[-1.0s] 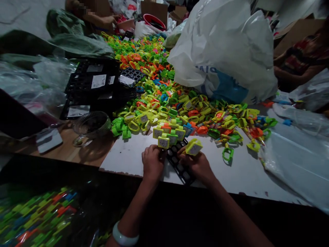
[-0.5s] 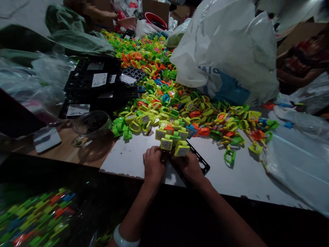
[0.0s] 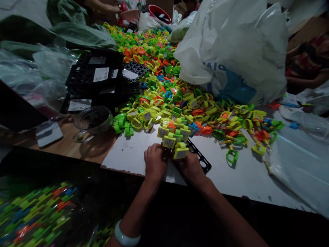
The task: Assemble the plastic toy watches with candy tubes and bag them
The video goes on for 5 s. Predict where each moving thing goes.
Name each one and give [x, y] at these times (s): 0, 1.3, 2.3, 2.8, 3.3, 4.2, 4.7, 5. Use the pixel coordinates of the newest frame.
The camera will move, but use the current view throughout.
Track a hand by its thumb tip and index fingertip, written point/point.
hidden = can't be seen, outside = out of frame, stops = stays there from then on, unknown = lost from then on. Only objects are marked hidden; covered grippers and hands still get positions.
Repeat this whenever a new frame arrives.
black plastic holder tray: [188, 159] [187, 160] [184, 163] [186, 157] [185, 160] [182, 165] [181, 165] [186, 161]
yellow toy watch with candy tube: [180, 151] [176, 146] stops
green toy watch with candy tube: [232, 156] [213, 143] [186, 145] stops
green toy watch with candy tube: [218, 134] [218, 134] [218, 134] [218, 134] [217, 135] [195, 140] [193, 142] [201, 142]
left hand: [165, 152]/[166, 149] [168, 158]/[167, 153] [166, 157]/[169, 153] [160, 159]/[165, 152] unknown
right hand: [176, 157]/[174, 157] [206, 153]/[205, 148] [180, 151]/[177, 149] [215, 141]/[210, 135] [221, 142]/[217, 144] [187, 150]/[184, 147] [185, 152]/[180, 150] [209, 145]/[206, 140]

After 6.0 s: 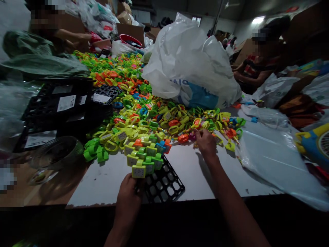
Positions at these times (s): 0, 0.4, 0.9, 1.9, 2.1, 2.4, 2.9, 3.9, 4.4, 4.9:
yellow toy watch with candy tube: hidden [185, 154] [185, 154] [185, 154] [185, 154] [185, 154] [178, 147] [172, 147] [168, 147] [168, 147]
green toy watch with candy tube: hidden hidden hidden [211, 145] [211, 145] [211, 145] [211, 145] [212, 143] [166, 169] [149, 178]
left hand: [143, 179]/[145, 174] [118, 168]/[116, 158] [170, 148]/[168, 134] [169, 148]/[169, 134] [171, 150]/[172, 135] [171, 150]/[172, 137] unknown
right hand: [194, 130]/[196, 134] [200, 135]/[203, 137] [201, 145]/[201, 144] [162, 162]/[160, 160] [167, 164]/[163, 162] [193, 148]/[187, 146] [168, 160]/[168, 154] [202, 148]/[207, 149] [159, 182]/[158, 178] [149, 185]/[146, 183]

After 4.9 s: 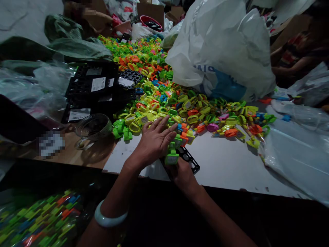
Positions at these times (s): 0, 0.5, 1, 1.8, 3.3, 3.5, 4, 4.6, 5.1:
green toy watch with candy tube: [172, 157] hidden hidden hidden [179, 153] [179, 153] hidden hidden hidden
orange toy watch with candy tube: [201, 128] [201, 128] [201, 128] [201, 128] [211, 131] [200, 143] [183, 149] hidden hidden
left hand: [175, 134]/[178, 125] [186, 141]/[184, 124] [185, 137]/[183, 124] [181, 141]/[183, 127] [187, 139]/[189, 126] [187, 139]/[189, 126] [188, 140]/[189, 126] [191, 137]/[191, 122] [191, 139]/[192, 124]
right hand: [169, 164]/[166, 162] [166, 162]/[161, 154] [208, 127]/[204, 126] [184, 158]/[184, 156] [207, 145]/[209, 142] [192, 153]/[190, 152] [180, 154]/[177, 154] [203, 132]/[203, 132] [210, 141]/[210, 142]

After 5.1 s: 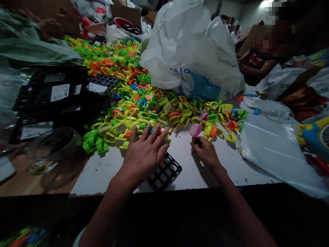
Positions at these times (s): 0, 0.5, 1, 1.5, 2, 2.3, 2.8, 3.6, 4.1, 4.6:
pink toy watch with candy tube: [195, 130] [174, 154] [170, 155] [167, 151] stops
yellow toy watch with candy tube: [207, 131] [207, 131] [207, 131] [207, 132] [181, 142] [174, 147] [172, 145] [169, 142] stops
orange toy watch with candy tube: [213, 132] [213, 132] [213, 132] [213, 132] [213, 132] [213, 132] [215, 131] [165, 170] [163, 173] [153, 175]
left hand: [168, 146]/[169, 130] [167, 147]/[169, 130] [169, 146]/[172, 131] [170, 146]/[171, 131] [171, 146]/[173, 131] [170, 146]/[173, 130] [175, 145]/[177, 133] [162, 152]/[165, 137] unknown
right hand: [191, 144]/[191, 144] [167, 158]/[167, 160] [170, 156]/[167, 154] [205, 140]/[206, 142] [170, 152]/[169, 151] [169, 153]/[167, 154] [207, 138]/[211, 136] [156, 181]/[155, 182] [157, 177]/[155, 183] [175, 161]/[171, 159]

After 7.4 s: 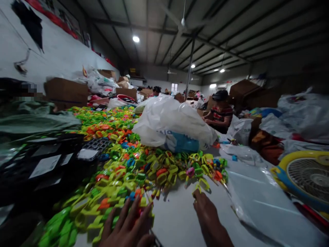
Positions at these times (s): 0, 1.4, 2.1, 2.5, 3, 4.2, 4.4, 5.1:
yellow toy watch with candy tube: [197, 190] [151, 245] hidden hidden hidden hidden hidden hidden
yellow toy watch with candy tube: hidden hidden hidden [186, 191] [180, 199] [154, 235] [154, 234] hidden
yellow toy watch with candy tube: hidden hidden hidden hidden [197, 198] [197, 198] [197, 198] [178, 206]
left hand: [150, 229]/[151, 204] [151, 222]/[154, 199] [159, 223]/[163, 201] [159, 223]/[162, 201] unknown
right hand: [200, 204]/[194, 194] outside [170, 194]/[169, 188] [190, 201]/[193, 196] [180, 215]/[180, 214] [149, 245]/[147, 239] [148, 245]/[146, 239] [171, 222]/[173, 218]

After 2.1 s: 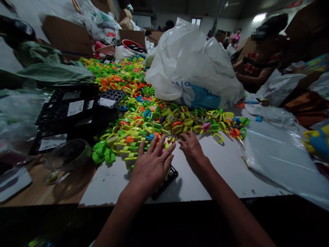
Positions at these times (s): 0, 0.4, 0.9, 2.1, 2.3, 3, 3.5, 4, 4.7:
yellow toy watch with candy tube: hidden [197, 141] [193, 145] [168, 164] [169, 163] hidden hidden hidden hidden
yellow toy watch with candy tube: hidden hidden [213, 144] [213, 144] [213, 144] [193, 148] [179, 153] hidden hidden
pink toy watch with candy tube: [205, 126] [205, 126] [205, 126] [205, 126] [205, 126] [205, 126] [205, 126] [205, 126] [181, 164]
right hand: [183, 141]/[182, 136] [201, 148]/[204, 145] [192, 155]/[191, 155] [165, 169]/[163, 165] [164, 169]/[162, 165] [183, 158]/[185, 157] [175, 163]/[171, 159] [179, 155]/[177, 154] [170, 179]/[170, 176]

